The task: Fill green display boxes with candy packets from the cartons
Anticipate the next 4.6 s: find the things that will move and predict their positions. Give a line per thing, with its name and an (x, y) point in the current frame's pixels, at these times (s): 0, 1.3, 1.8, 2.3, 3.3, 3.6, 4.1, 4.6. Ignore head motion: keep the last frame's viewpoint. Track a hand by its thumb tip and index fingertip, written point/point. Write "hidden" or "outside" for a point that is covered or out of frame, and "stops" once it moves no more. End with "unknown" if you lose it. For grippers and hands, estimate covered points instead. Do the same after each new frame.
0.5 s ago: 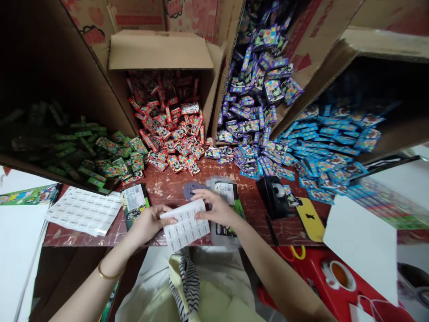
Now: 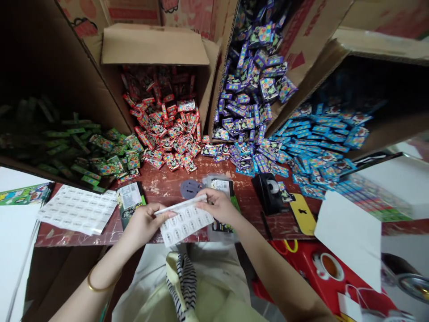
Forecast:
left hand: (174, 213)/(170, 220) (176, 206)/(174, 205) (170, 202)/(164, 220) (170, 203)/(170, 203) (168, 200)/(168, 202) (163, 201)/(161, 210) (173, 206)/(169, 209) (169, 205)/(167, 207)
right hand: (195, 205)/(197, 202) (194, 203)/(199, 205) (198, 196)/(203, 205) (198, 197)/(202, 201) (200, 195)/(203, 199) (200, 191)/(204, 202) (201, 194)/(200, 191) (198, 191)/(195, 179)

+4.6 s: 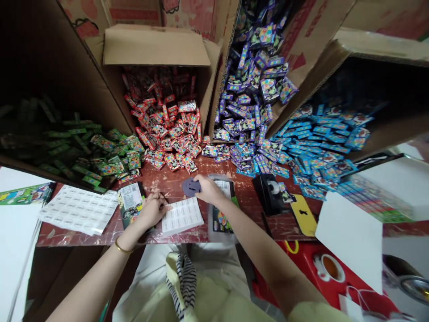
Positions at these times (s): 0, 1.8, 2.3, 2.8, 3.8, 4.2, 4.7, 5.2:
green and black candy display box: (132, 204) (133, 204) (166, 265) (172, 268) (173, 197) (187, 256) (186, 262) (187, 263)
small white sticker sheet: (182, 216) (183, 205) stops
round gray plastic stand: (191, 187) (189, 223) stops
left hand: (169, 205)/(168, 208) (132, 215)/(118, 207) (166, 244)/(154, 218) (181, 226)/(172, 219) (135, 215)/(141, 198) (174, 226)/(166, 206) (181, 231)/(168, 216) (181, 220)/(177, 220)

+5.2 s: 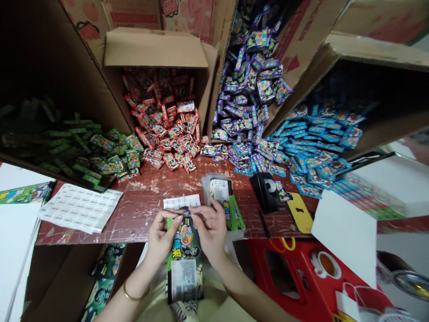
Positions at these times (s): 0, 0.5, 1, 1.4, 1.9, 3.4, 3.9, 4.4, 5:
green and black candy display box: (185, 257) (186, 256) (188, 254) (189, 256) (189, 256) (383, 185) hidden hidden hidden
green and black candy display box: (222, 201) (222, 201) (222, 201) (222, 201) (222, 201) (222, 201) (222, 201) (247, 199) (251, 238)
left hand: (180, 217)/(176, 216) (185, 217)/(184, 209) (189, 214)/(190, 214) (189, 212)/(191, 220) (200, 223)/(192, 217) unknown
right hand: (196, 215)/(209, 196) (194, 216)/(200, 193) (199, 213)/(202, 196) (202, 213)/(202, 197) (200, 210)/(202, 208) (403, 200)/(398, 195) (290, 182)/(285, 176) (222, 184)/(228, 184) (225, 199)/(233, 194)

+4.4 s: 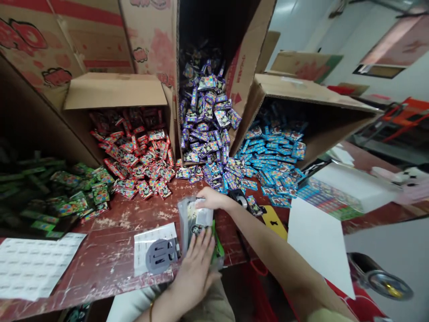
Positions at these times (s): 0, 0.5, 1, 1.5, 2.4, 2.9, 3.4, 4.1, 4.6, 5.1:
green and black candy display box: (201, 228) (189, 264) (189, 270) (185, 271) (185, 242) hidden hidden (157, 305) (155, 291) (152, 288)
blue candy packet: hidden hidden hidden hidden hidden (249, 183) (199, 203) (171, 231) (152, 243) hidden
left hand: (212, 260)/(214, 230) (191, 231)/(193, 237) (175, 268)/(174, 255) (189, 230)/(186, 236) (181, 214)/(177, 224) unknown
right hand: (194, 208)/(202, 207) (189, 228)/(198, 220) (192, 234)/(201, 243) (197, 226)/(201, 228) (191, 234)/(188, 222) (250, 172)/(251, 171) (199, 197)/(193, 197) (168, 227)/(162, 216) (176, 220)/(177, 217) (183, 179)/(183, 173)

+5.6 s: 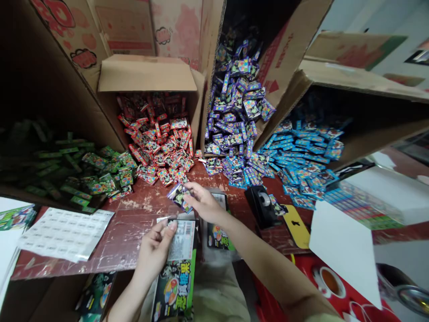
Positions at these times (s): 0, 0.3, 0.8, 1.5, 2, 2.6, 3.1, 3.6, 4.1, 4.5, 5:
green and black candy display box: (176, 268) (178, 273) (165, 269) (168, 277) (169, 270) (173, 272) (171, 272) (154, 263) (178, 284) (175, 287) (177, 293)
purple candy packet: (180, 196) (181, 219) hidden hidden hidden hidden hidden hidden hidden hidden hidden
red candy packet: hidden hidden (183, 178) (175, 216) (165, 214) (179, 213) hidden hidden hidden hidden hidden
green candy packet: hidden hidden hidden hidden hidden hidden hidden (132, 174) (180, 221) (178, 227) (181, 235)
left hand: (176, 225)/(178, 219) (176, 227)/(182, 225) (157, 225)/(162, 223) (161, 229)/(168, 225) (162, 228)/(170, 228) (165, 229)/(174, 229) (166, 230)/(167, 220) (151, 227)/(138, 223) (181, 239)/(160, 226) (179, 242)/(164, 225) (180, 246)/(171, 236)
right hand: (185, 196)/(182, 189) (184, 224)/(180, 223) (185, 183)/(184, 176) (168, 210)/(167, 210) (167, 217)/(164, 207) (167, 208)/(167, 199) (165, 204)/(163, 204) (139, 173)/(138, 167) (167, 218)/(163, 212) (186, 233)/(179, 223) (191, 242)/(187, 234)

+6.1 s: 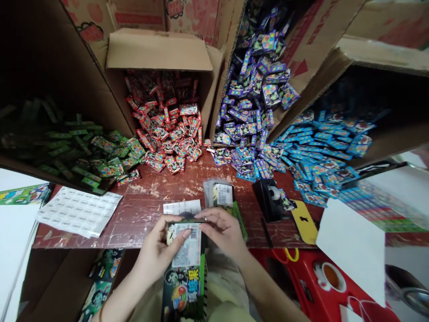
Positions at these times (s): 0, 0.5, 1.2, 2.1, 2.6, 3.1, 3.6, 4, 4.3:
green and black candy display box: (183, 270) (181, 272) (182, 279) (186, 271) (184, 274) (186, 276) (177, 264) stops
left hand: (183, 230)/(179, 221) (177, 226)/(179, 222) (186, 239)/(185, 238) (186, 215)/(190, 217) (188, 218)/(190, 222) (191, 225)/(191, 225) (173, 216)/(173, 219) (174, 214)/(174, 217) (176, 214)/(174, 216)
right hand: (200, 226)/(202, 217) (193, 224)/(193, 218) (192, 233)/(192, 228) (200, 219)/(199, 218) (201, 225)/(199, 221) (202, 227)/(201, 226) (183, 201)/(185, 201) (179, 203)/(176, 188) (181, 199)/(182, 185)

